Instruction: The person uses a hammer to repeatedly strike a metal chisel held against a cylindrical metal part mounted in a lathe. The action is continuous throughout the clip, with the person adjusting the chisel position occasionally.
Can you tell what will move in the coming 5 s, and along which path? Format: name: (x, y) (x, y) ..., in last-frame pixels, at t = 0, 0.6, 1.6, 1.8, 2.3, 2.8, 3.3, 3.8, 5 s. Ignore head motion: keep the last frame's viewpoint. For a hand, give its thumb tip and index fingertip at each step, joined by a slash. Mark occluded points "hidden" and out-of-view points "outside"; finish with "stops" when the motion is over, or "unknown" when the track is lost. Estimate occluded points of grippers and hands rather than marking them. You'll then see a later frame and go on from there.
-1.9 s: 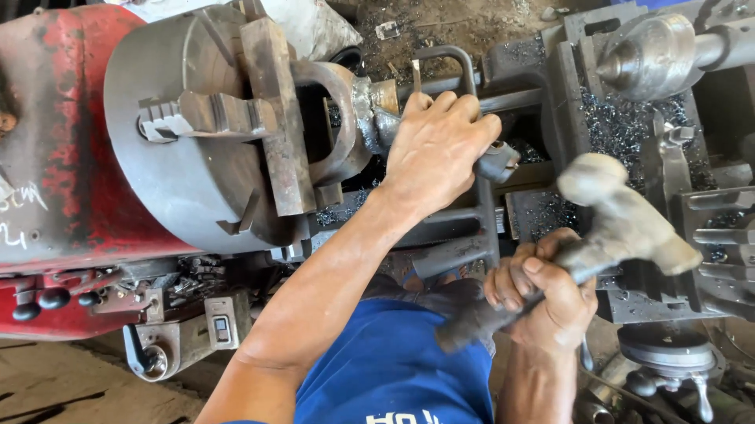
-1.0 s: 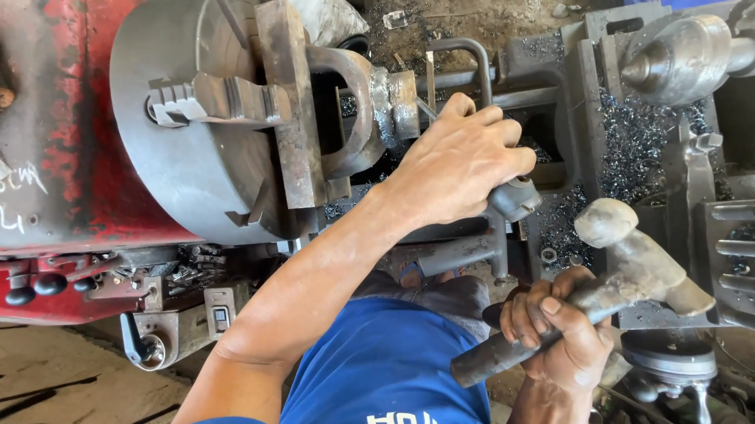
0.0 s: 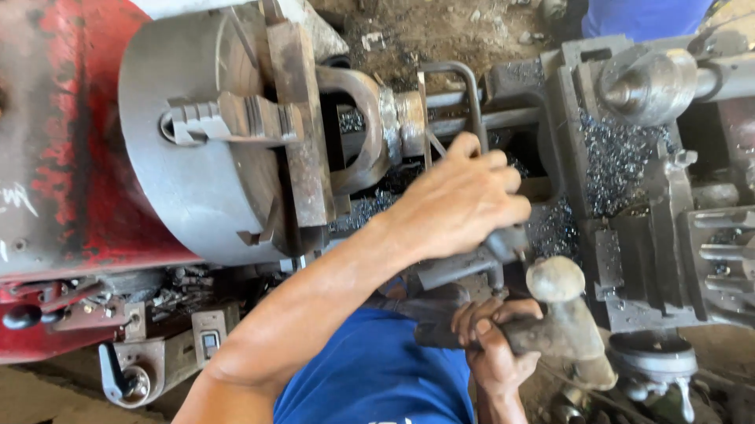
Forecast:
ball-peen hammer: (554, 327) (578, 342) (570, 350) (564, 352) (532, 348) (522, 347) (491, 383) (491, 379) (424, 339)
metal chisel with thick dark handle: (492, 224) (486, 266) (446, 234) (444, 235) (423, 242) (409, 254) (396, 238) (404, 236) (409, 225)
left hand: (507, 227)/(500, 220) (486, 265)/(500, 259) (442, 220)/(467, 240) (451, 214)/(477, 222) (401, 253)/(437, 237) (440, 256)/(428, 253) (431, 236)/(424, 235) (443, 248)/(427, 240) (429, 219)/(428, 227)
right hand: (481, 320)/(501, 319) (505, 334)/(523, 333) (505, 353)/(522, 351) (499, 354)/(516, 352) (474, 351)/(492, 351) (463, 350)/(480, 348) (445, 361)/(453, 363) (443, 376)/(458, 363) (431, 351)/(436, 340)

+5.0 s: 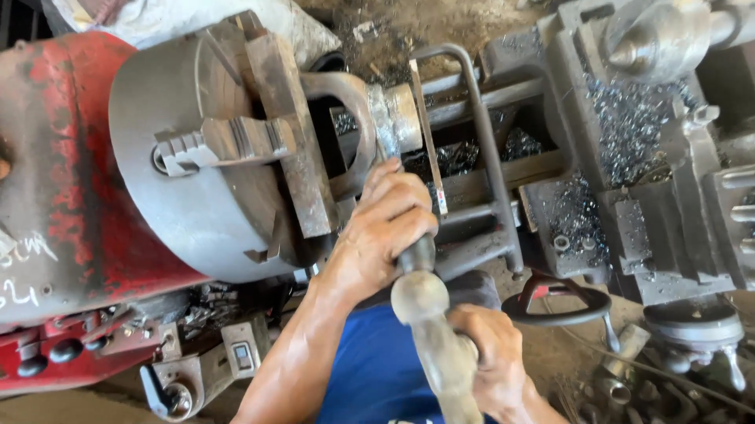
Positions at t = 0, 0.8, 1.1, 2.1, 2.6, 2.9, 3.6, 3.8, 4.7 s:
ball-peen hammer: (440, 347) (433, 362) (449, 392) (542, 315) (478, 196) (519, 230) (555, 260) (561, 265) (502, 333)
metal chisel with thick dark handle: (409, 236) (402, 243) (390, 246) (335, 131) (335, 144) (313, 158) (233, 209) (7, 97) hidden
left hand: (429, 227)/(428, 236) (428, 227)/(426, 241) (426, 237)/(413, 240) (395, 105)/(371, 119) (396, 134)/(356, 111) (394, 132)/(352, 118) (168, 126)/(185, 158) (96, 69)/(102, 123) (153, 46)/(84, 34)
right hand: (447, 360)/(453, 346) (438, 348)/(449, 357) (454, 385)/(450, 367) (498, 328)/(510, 323) (483, 322)/(525, 207) unknown

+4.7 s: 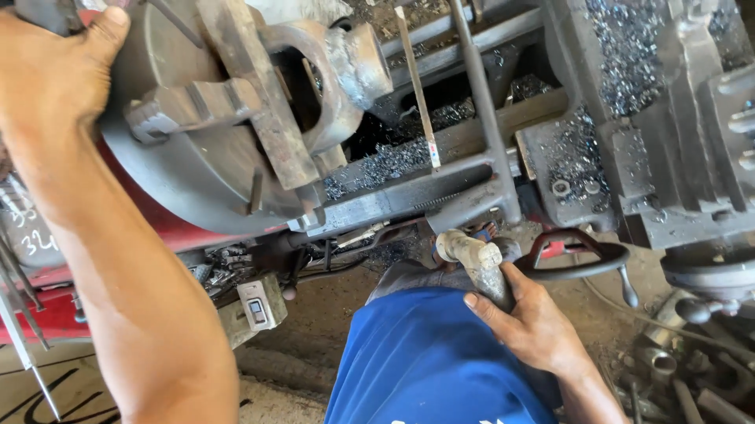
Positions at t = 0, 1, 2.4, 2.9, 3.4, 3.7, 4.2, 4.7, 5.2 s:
ball-peen hammer: (490, 273) (491, 245) (549, 224) (522, 202) (561, 224) (563, 225) (550, 207) (561, 210) (527, 213)
metal chisel with thick dark handle: hidden (360, 274) (447, 110) (433, 115) (441, 115) (437, 113) (440, 115) (447, 124) (414, 124)
lathe chuck with clamped metal yoke: (201, 118) (186, 125) stops
left hand: (124, 8)/(61, 2) (383, 228)/(364, 229) (435, 112)/(451, 100) (441, 112)/(442, 111) (427, 125)/(449, 104) (424, 126)/(445, 98) (427, 119)/(446, 97) (439, 137)/(450, 110) (421, 145)/(421, 119)
right hand: (469, 298)/(485, 301) (471, 268)/(490, 280) (503, 245)/(520, 243) (480, 225)/(485, 217) (515, 245)/(523, 235) (520, 243)/(528, 233) (505, 230)/(512, 217) (519, 233)/(525, 218) (482, 236)/(490, 223)

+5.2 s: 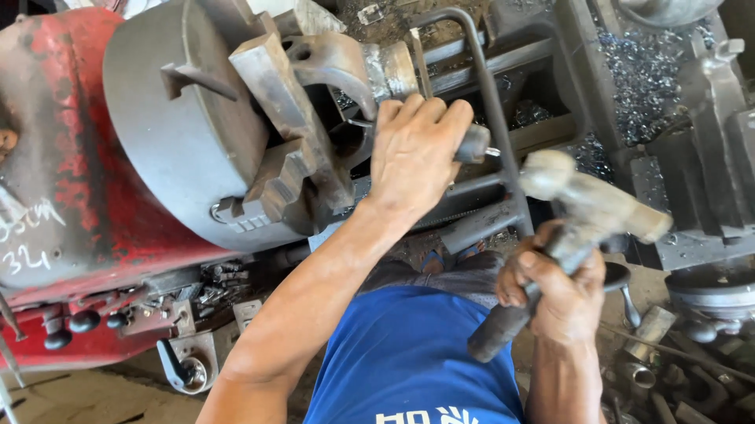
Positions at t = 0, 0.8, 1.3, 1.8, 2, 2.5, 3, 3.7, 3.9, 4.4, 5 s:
ball-peen hammer: (574, 233) (640, 238) (643, 240) (586, 228) (613, 222) (623, 228) (631, 231) (573, 226) (612, 228) (634, 233) (626, 239)
metal chisel with thick dark handle: (448, 138) (482, 135) (481, 135) (450, 130) (480, 140) (463, 126) (475, 129) (448, 125) (494, 149) (493, 124) (482, 134)
left hand: (452, 159)/(460, 134) (480, 167)/(492, 125) (479, 169)/(491, 125) (460, 142)/(464, 123) (482, 163)/(493, 127) (466, 147)/(483, 118) (471, 156)/(489, 113) (467, 146)/(473, 120) (493, 143)/(505, 130) (478, 138)/(505, 110) (475, 141)/(489, 133)
right hand: (525, 255)/(534, 242) (583, 259)/(595, 248) (587, 263)/(596, 251) (536, 254)/(546, 244) (556, 253)/(567, 242) (567, 254)/(577, 242) (576, 253)/(586, 244) (522, 262)/(530, 248) (548, 263)/(559, 250) (575, 259)/(586, 246) (568, 259)/(576, 249)

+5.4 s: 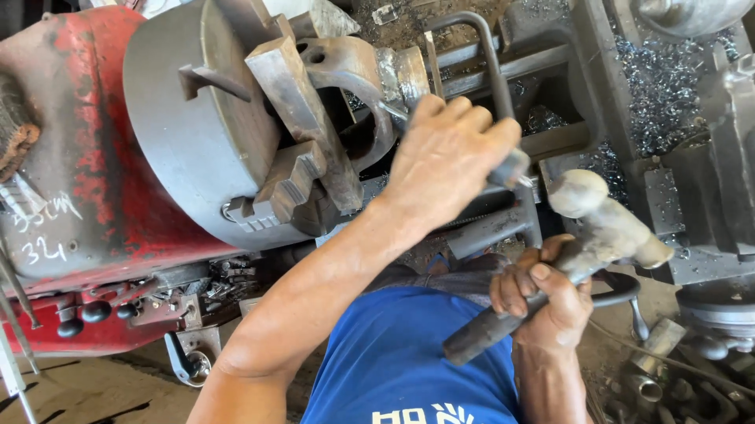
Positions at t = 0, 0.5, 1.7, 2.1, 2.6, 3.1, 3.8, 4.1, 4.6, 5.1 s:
ball-peen hammer: (590, 250) (606, 254) (629, 304) (560, 301) (539, 294) (557, 296) (541, 307) (530, 302) (486, 275) (473, 276)
metal chisel with thick dark handle: (481, 153) (496, 142) (478, 171) (472, 173) (467, 167) (466, 185) (462, 185) (460, 189) (451, 189) (445, 193)
left hand: (501, 165)/(498, 147) (492, 150)/(508, 135) (472, 180)/(483, 167) (467, 187)/(478, 173) (471, 174)/(470, 171) (466, 170)/(492, 172) (484, 158)/(483, 171) (499, 175)/(482, 175) (494, 204)/(480, 183) (486, 225)/(469, 187)
right hand: (535, 269)/(543, 262) (557, 272)/(563, 266) (539, 291)/(565, 290) (493, 286)/(513, 287) (478, 281)/(497, 285) (499, 290)/(520, 290) (479, 293)/(499, 297) (472, 284)/(472, 298) (445, 288)/(467, 283) (441, 283)/(457, 287)

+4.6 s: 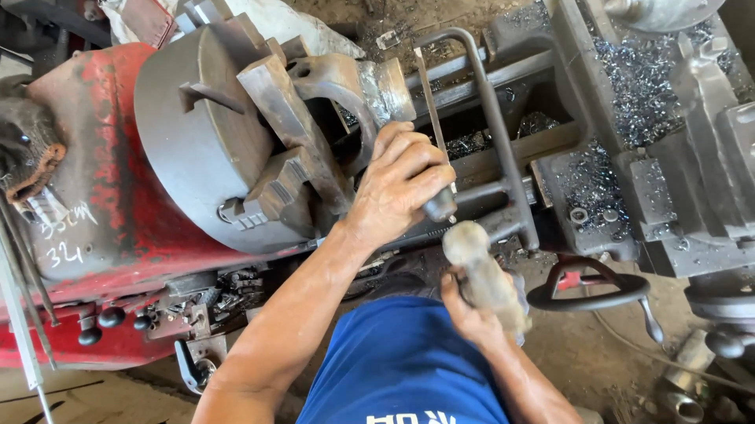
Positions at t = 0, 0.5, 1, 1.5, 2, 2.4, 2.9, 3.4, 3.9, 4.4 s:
ball-peen hammer: (484, 280) (469, 281) (452, 246) (520, 299) (536, 303) (536, 299) (549, 297) (566, 314) (570, 314) (534, 278)
metal chisel with thick dark handle: (428, 188) (424, 193) (405, 175) (435, 192) (455, 179) (445, 176) (447, 170) (453, 171) (456, 176) (459, 175)
left hand: (470, 201)/(455, 181) (463, 221)/(447, 187) (445, 211)/(430, 177) (472, 184)/(455, 180) (489, 168)/(476, 158) (464, 145)/(467, 155) (475, 150)/(469, 146) (468, 135)/(469, 143) (477, 150)/(473, 152) (482, 152)/(475, 153)
right hand: (443, 294)/(465, 289) (438, 288)/(454, 292) (431, 267)/(450, 270) (476, 294)/(476, 304) (489, 303)/(505, 308) (485, 301)/(501, 300) (488, 294)/(504, 296) (492, 284)/(505, 295) (491, 285)/(508, 290) (474, 269)/(492, 275)

